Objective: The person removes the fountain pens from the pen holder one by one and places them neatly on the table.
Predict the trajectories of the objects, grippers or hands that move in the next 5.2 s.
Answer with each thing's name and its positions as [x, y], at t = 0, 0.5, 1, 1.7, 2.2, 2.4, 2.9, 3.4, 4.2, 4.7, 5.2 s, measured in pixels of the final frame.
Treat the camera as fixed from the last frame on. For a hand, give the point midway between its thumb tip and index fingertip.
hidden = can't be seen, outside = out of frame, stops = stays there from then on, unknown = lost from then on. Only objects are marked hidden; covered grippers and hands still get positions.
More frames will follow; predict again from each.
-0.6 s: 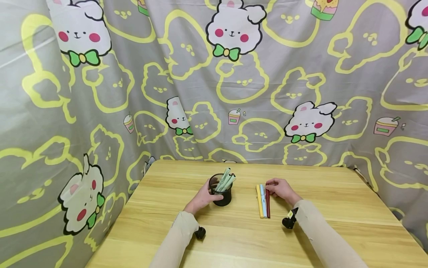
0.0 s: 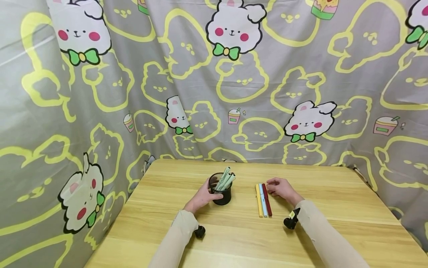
mint green fountain pen: [225, 181] [225, 181] [225, 181] [225, 181] [225, 181] [226, 181] [226, 182] [229, 182] [235, 176] [241, 174] [250, 174]
right hand: [268, 186] [258, 178] [240, 177] [234, 179] [231, 181] [231, 181] [232, 180] [238, 174] [247, 167] [255, 165] [264, 165]

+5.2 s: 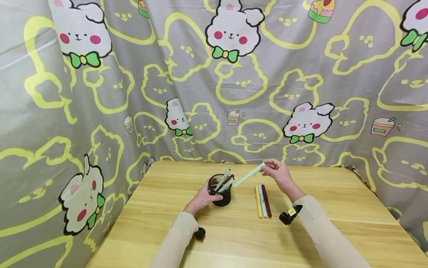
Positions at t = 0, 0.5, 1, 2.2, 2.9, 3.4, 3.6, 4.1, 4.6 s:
mint green fountain pen: [249, 175] [257, 178] [265, 182] [276, 193] [278, 201] [276, 202] [276, 201] [273, 201] [272, 200]
right hand: [263, 165] [270, 166] [274, 167] [277, 174] [276, 182] [275, 184] [275, 184] [272, 187] [270, 187]

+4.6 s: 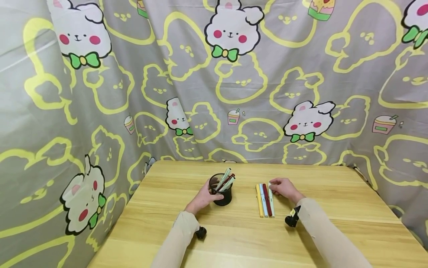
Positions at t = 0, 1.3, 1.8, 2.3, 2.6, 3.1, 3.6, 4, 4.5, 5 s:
mint green fountain pen: [272, 199] [266, 193] stops
right hand: [271, 186] [270, 183] [255, 179] [242, 181] [237, 180] [235, 181] [233, 181] stops

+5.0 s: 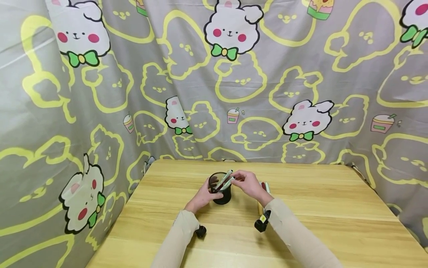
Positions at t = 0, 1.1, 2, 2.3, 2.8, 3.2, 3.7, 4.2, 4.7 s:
mint green fountain pen: [224, 180] [228, 177] [245, 172] [253, 173] [266, 178] [275, 181] [282, 187] [288, 195] [282, 195]
right hand: [231, 180] [241, 167] [258, 160] [265, 160] [277, 162] [286, 166] [292, 171] [292, 177] [285, 177]

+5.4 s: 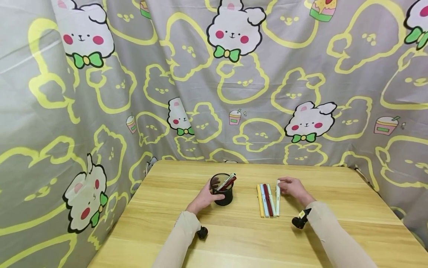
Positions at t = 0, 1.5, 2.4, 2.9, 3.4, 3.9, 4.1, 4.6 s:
mint green fountain pen: [278, 199] [274, 200] [268, 195] stops
right hand: [280, 183] [276, 186] [261, 177] [242, 179] [236, 180] [234, 181] stops

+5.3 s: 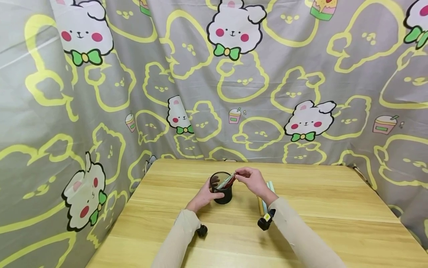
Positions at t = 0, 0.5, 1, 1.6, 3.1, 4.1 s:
dark red fountain pen: [229, 182] [233, 178] [238, 174] [257, 177] [286, 193] [285, 202]
right hand: [236, 175] [243, 167] [251, 161] [268, 160] [287, 173] [285, 183]

